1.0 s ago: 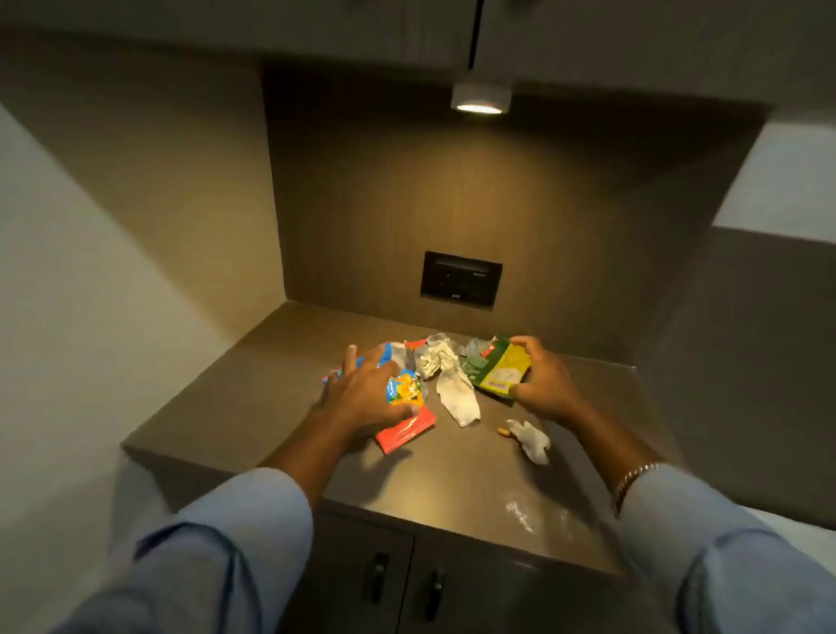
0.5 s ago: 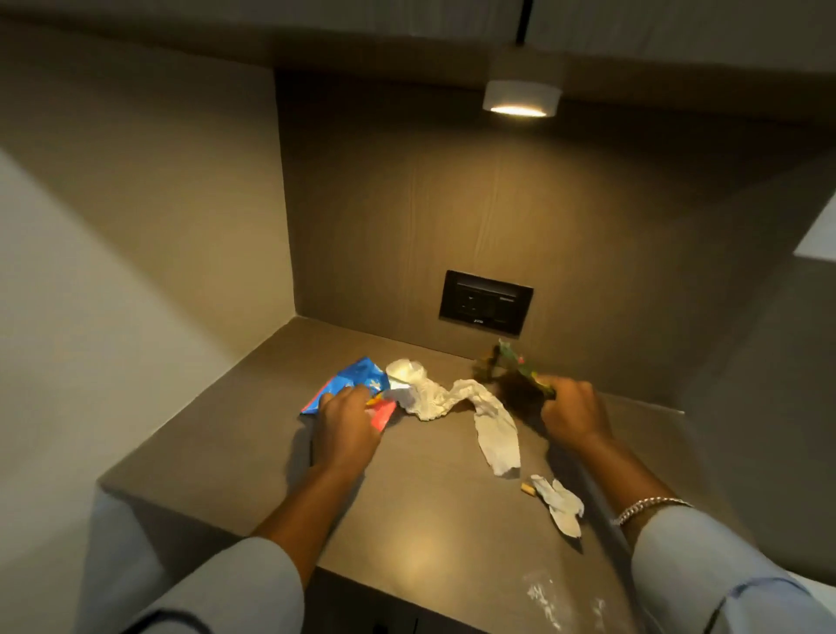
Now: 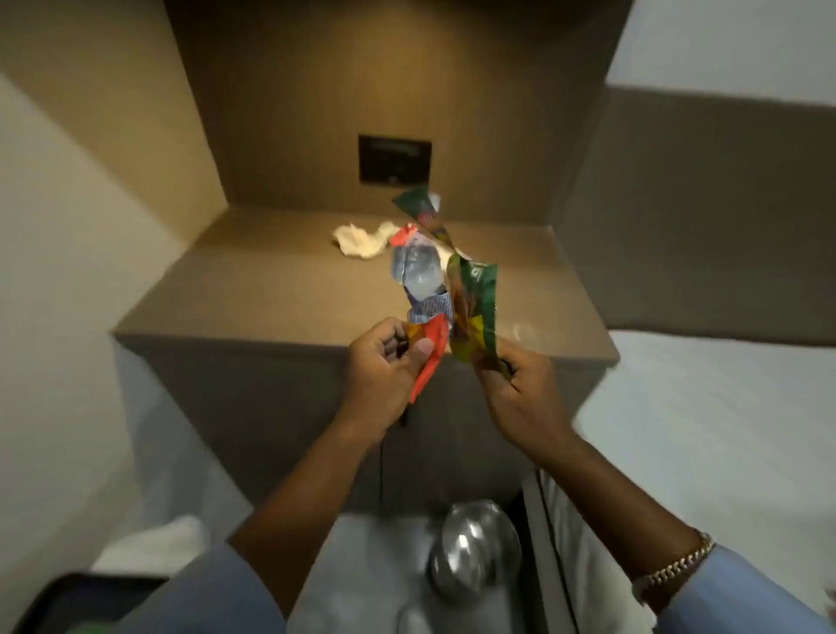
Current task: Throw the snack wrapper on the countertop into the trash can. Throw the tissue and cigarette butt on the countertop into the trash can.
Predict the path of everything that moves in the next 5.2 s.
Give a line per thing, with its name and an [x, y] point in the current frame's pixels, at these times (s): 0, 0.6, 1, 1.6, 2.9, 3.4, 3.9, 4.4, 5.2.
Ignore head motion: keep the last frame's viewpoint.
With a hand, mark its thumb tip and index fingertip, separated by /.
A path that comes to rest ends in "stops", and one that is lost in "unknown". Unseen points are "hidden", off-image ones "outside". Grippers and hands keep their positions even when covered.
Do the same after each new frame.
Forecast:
blue and red snack wrappers: [422, 303] [477, 545] [458, 553] stops
green and yellow snack wrapper: [468, 298] [498, 542] [473, 555] stops
long crumpled white tissue: [383, 235] hidden hidden [417, 244] [501, 426] [486, 549] [486, 563] stops
small crumpled white tissue: hidden hidden hidden [463, 292] [512, 424] hidden hidden hidden hidden
white tissue scrap: [351, 239] [351, 239] [351, 239] [351, 239] [351, 239] [351, 239] [351, 239] [386, 245] [471, 404]
cigarette butts: [449, 290] [449, 290] [449, 290] [449, 290] [449, 290] [449, 290] [449, 290] [444, 295] [498, 411]
left hand: [428, 341]/[424, 352] [477, 551]/[478, 551] [465, 554]/[464, 550] [392, 269]/[394, 251] [493, 446]/[490, 426] [485, 574]/[481, 559] [490, 405]/[499, 393] [393, 243]/[391, 222] [480, 405]/[476, 401]
right hand: [479, 360]/[469, 368] [497, 569]/[489, 560] [500, 571]/[500, 547] [460, 284]/[462, 267] [505, 431]/[503, 416] [504, 562]/[502, 540] [509, 390]/[506, 387] [458, 291]/[443, 293] [496, 415]/[492, 402]

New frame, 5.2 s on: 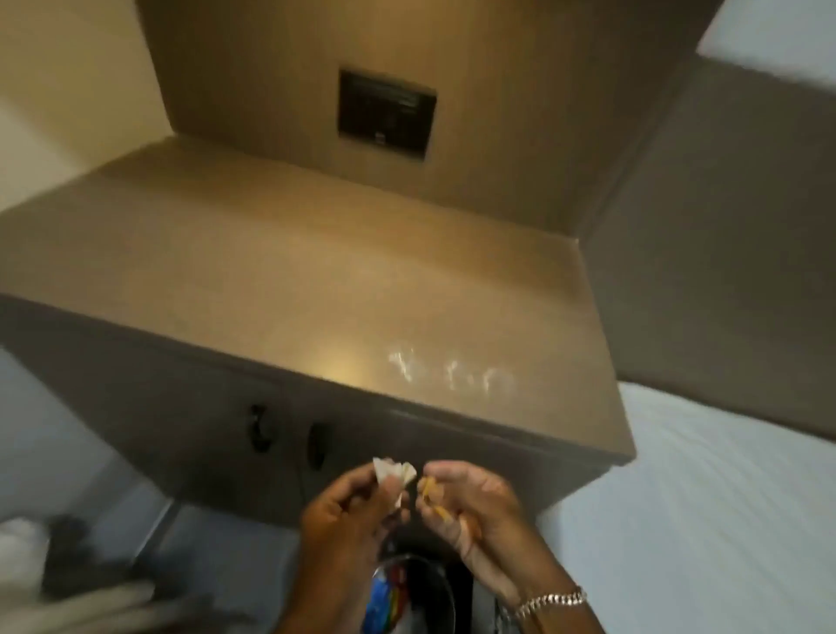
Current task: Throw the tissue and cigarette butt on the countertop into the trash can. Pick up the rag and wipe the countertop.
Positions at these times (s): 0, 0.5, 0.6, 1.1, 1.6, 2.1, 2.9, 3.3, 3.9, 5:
white tissue scrap: [393, 472] outside [372, 628] hidden hidden hidden hidden hidden hidden hidden
round metal trash can: [411, 597] [411, 597] [411, 597] [411, 597] [411, 597] [411, 597] outside [395, 603] [430, 589] [388, 625]
green rag: outside outside outside outside outside outside outside [528, 354] [423, 359] [410, 625]
left hand: [402, 481]/[401, 469] outside/[380, 633] outside outside outside outside outside [322, 620]/[324, 612] [359, 598]/[368, 604] outside
right hand: [418, 508]/[417, 483] [440, 614]/[420, 625] [431, 625]/outside outside outside outside outside/[405, 616] [520, 377]/[515, 337] [461, 380]/[414, 369] outside/[403, 618]

